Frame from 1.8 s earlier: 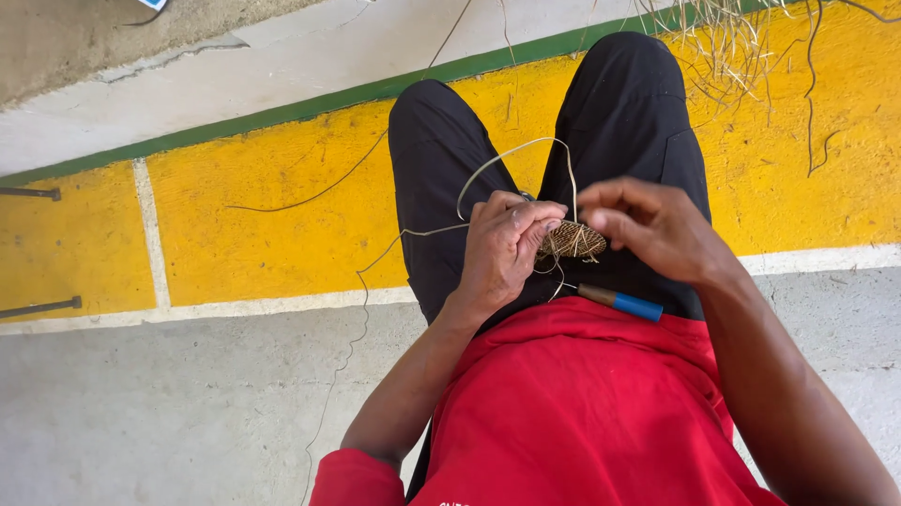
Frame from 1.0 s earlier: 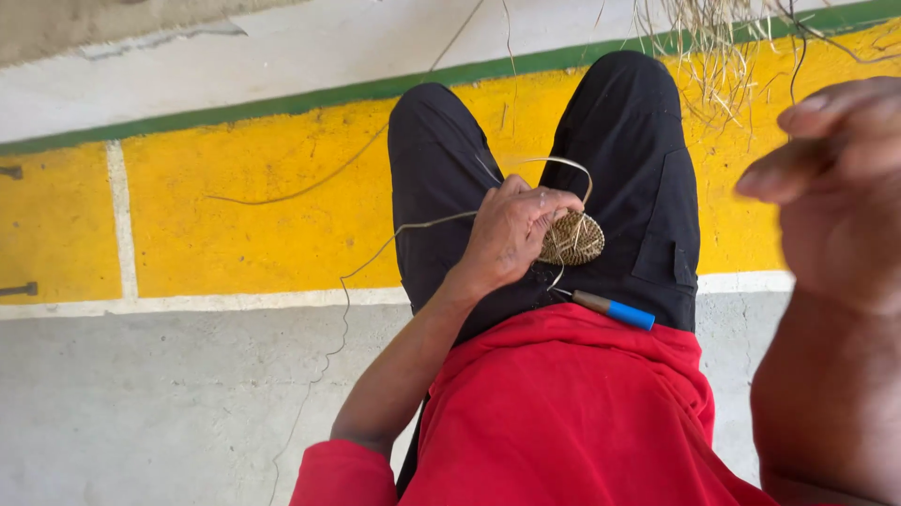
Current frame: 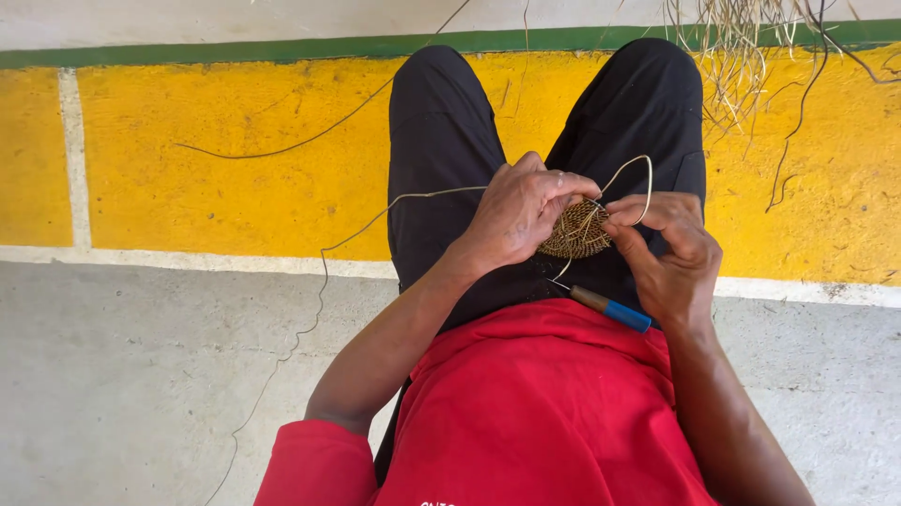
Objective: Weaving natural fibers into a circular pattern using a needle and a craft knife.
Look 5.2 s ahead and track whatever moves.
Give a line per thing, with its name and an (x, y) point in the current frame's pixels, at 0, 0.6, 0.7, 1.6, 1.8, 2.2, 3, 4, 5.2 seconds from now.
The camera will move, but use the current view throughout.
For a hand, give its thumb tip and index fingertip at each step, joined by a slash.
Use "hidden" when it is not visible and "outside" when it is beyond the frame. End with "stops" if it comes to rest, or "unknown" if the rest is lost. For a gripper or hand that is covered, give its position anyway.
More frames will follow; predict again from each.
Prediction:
round woven fiber disc: (576, 229) (574, 227) (577, 226) (584, 251) (583, 267) (578, 262) (571, 262) (572, 252) (578, 267)
pale weaving fiber strand: (645, 159) (643, 147) (648, 143) (584, 256) (609, 190) (599, 200) (666, 188) (627, 164) (585, 205)
left hand: (574, 202)/(594, 192) (571, 205)/(592, 190) (570, 205)/(592, 189) (568, 230)/(599, 221) (574, 247)/(597, 243) (568, 237)/(591, 232) (567, 230)/(577, 226) (567, 226)/(584, 214) (567, 247)/(583, 241)
right hand: (611, 220)/(619, 214) (604, 212)/(616, 206) (606, 212)/(620, 206) (600, 216)/(592, 205) (629, 162)/(624, 158) (608, 197)/(610, 207) (711, 219)/(701, 201) (604, 233)/(616, 218) (593, 199)/(608, 213)

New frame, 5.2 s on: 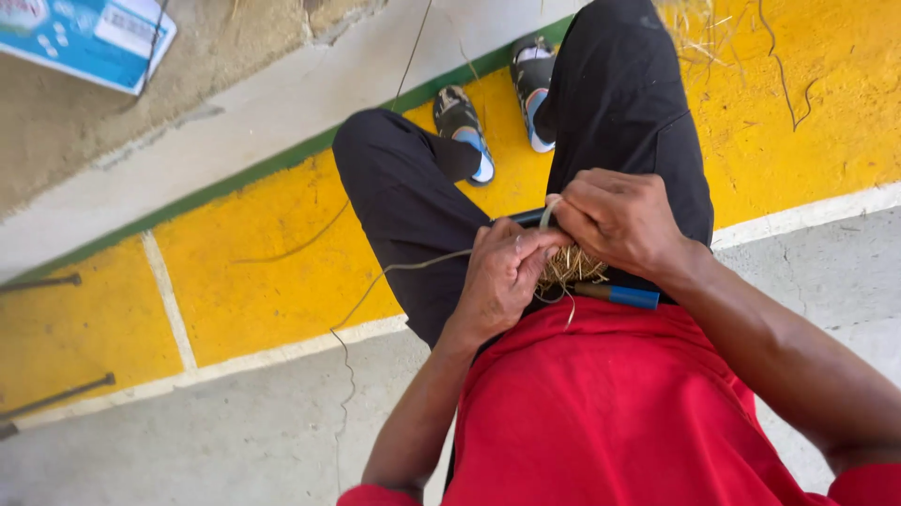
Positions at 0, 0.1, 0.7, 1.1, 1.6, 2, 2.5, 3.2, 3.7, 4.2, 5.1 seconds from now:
pale weaving fiber strand: (549, 207) (562, 207) (592, 136) (570, 190) (583, 159) (582, 167) (584, 273) (539, 188) (532, 190) (551, 194) (563, 229)
left hand: (554, 248)/(566, 238) (558, 250)/(571, 242) (533, 232)/(542, 224) (536, 231)/(549, 216) (541, 231)/(558, 212) (539, 240)/(554, 213) (541, 258)/(558, 235) (533, 238)/(549, 223) (539, 243)/(555, 228) (539, 225)/(551, 215) (535, 231)/(550, 212)
right hand: (554, 199)/(574, 206) (554, 151)/(586, 169) (585, 192)/(570, 174) (623, 247)/(613, 231) (606, 227)/(599, 218) (574, 237)/(574, 226) (589, 239)/(577, 228) (550, 166)/(540, 162) (500, 120)/(535, 135) (581, 231)/(561, 214) (573, 231)/(562, 216)

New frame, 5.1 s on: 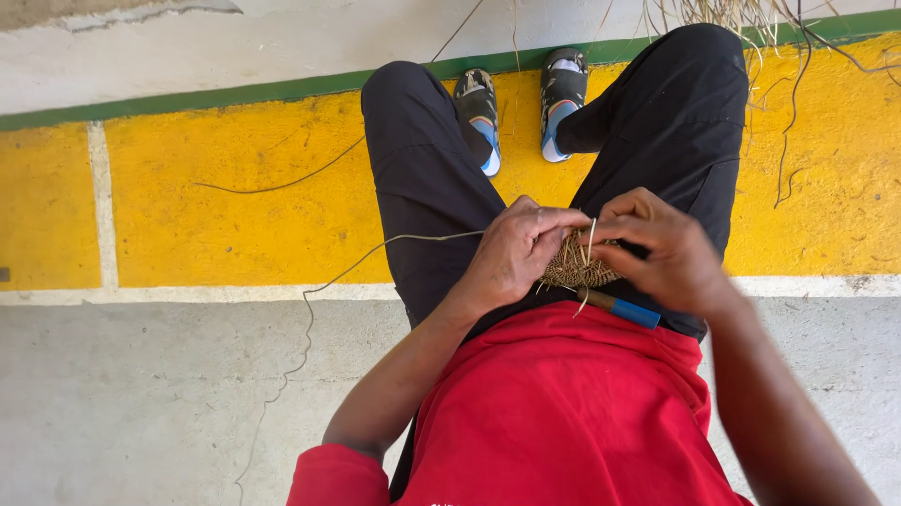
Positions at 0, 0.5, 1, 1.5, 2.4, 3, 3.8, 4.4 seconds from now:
round woven fiber disc: (579, 261) (587, 269) (586, 261) (579, 263) (578, 258) (563, 264) (564, 271) (558, 260)
pale weaving fiber strand: (591, 239) (583, 199) (573, 172) (566, 185) (602, 176) (573, 255) (570, 204) (601, 190)
left hand: (564, 234)/(585, 219) (564, 249)/(586, 236) (564, 236)/(582, 225) (558, 233)/(570, 221) (564, 224)/(578, 214) (554, 245)/(576, 233) (552, 239)/(569, 233) (548, 225)/(565, 218)
right hand: (600, 244)/(596, 226) (593, 183)/(588, 179) (576, 174)/(594, 182) (563, 116)/(579, 124) (593, 224)/(593, 213) (584, 222)/(574, 206) (573, 161)/(599, 178) (598, 237)/(599, 224)

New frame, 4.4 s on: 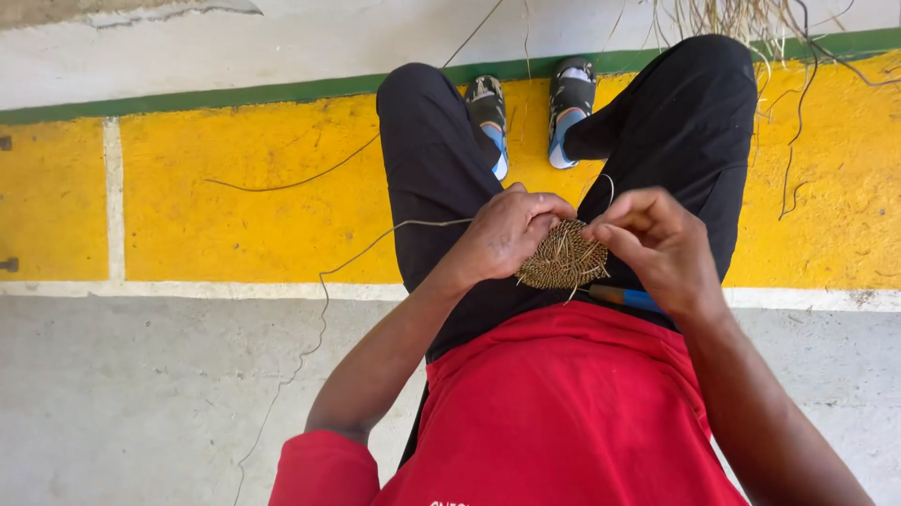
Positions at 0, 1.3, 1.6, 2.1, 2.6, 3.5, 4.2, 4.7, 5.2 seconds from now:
round woven fiber disc: (563, 254) (571, 263) (571, 265) (570, 270) (554, 175) (530, 210) (532, 254) (536, 258) (531, 271)
pale weaving fiber strand: (610, 186) (568, 257) (572, 189) (572, 223) (584, 201) (608, 155) (568, 227) (576, 211) (567, 222)
left hand: (555, 219)/(571, 213) (555, 242)/(578, 228) (554, 240)/(576, 227) (561, 244)/(557, 238) (513, 193)/(521, 181) (489, 223)/(477, 211) (496, 276)/(488, 263) (531, 262)/(489, 252) (539, 278)/(498, 268)
right hand: (605, 232)/(606, 219) (578, 229)/(569, 222) (587, 154)/(583, 147) (555, 182)/(580, 191) (575, 212)/(580, 176) (575, 216)/(572, 196) (580, 277)/(573, 262) (579, 272)/(575, 260) (573, 286)/(566, 273)

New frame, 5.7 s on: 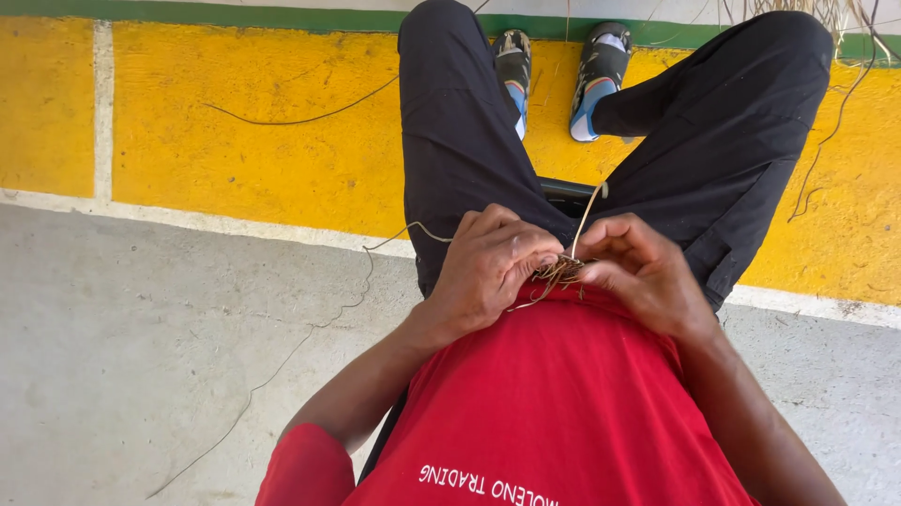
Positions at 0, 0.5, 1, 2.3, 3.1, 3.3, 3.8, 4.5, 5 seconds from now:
round woven fiber disc: (559, 268) (567, 257) (555, 249) (564, 263) (568, 259) (567, 262) (568, 258) (575, 268) (584, 271)
pale weaving fiber strand: (587, 214) (602, 175) (603, 228) (612, 193) (625, 255) (613, 247) (627, 216) (627, 231) (619, 254)
left hand: (553, 262)/(559, 252) (568, 245)/(567, 237) (547, 226)/(580, 212) (571, 247)/(567, 243) (569, 235)/(591, 232) (570, 230)/(595, 232) (574, 223)/(592, 225) (585, 231)/(605, 226) (578, 252)/(598, 231)
right hand: (588, 262)/(589, 238) (595, 206)/(593, 229) (599, 276)/(597, 258) (627, 176)/(623, 173) (640, 257)/(620, 250) (613, 278)/(608, 257) (615, 232)/(621, 222) (596, 240)/(604, 235) (624, 243)/(613, 228)

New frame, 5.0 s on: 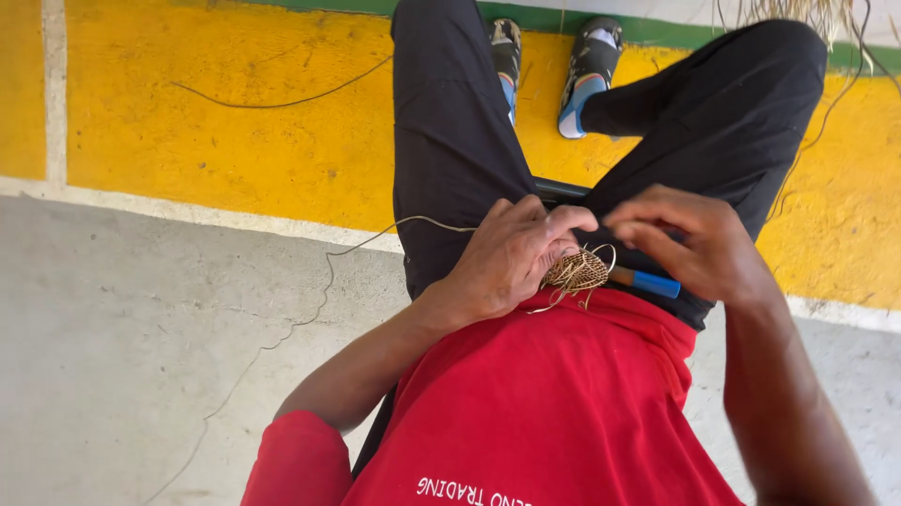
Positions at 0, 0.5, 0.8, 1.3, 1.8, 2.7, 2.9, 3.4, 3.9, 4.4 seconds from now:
pale weaving fiber strand: (610, 253) (598, 235) (587, 247) (607, 233) (609, 243) (600, 237) (589, 243) (572, 261) (578, 228) (619, 227)
left hand: (569, 250)/(589, 229) (564, 243)/(570, 249) (567, 246)/(570, 247) (576, 243)/(578, 244) (559, 235)/(588, 230) (557, 241)/(585, 225) (553, 242)/(585, 228) (557, 253)/(566, 244) (570, 243)/(566, 239) (569, 254)/(576, 245)
right hand: (615, 242)/(605, 227) (649, 174)/(635, 179) (598, 240)/(587, 250) (649, 209)/(637, 230) (605, 270)/(605, 250) (576, 247)/(589, 237) (581, 252)/(588, 243) (586, 248)/(578, 240) (583, 231)/(577, 243) (617, 231)/(606, 250)

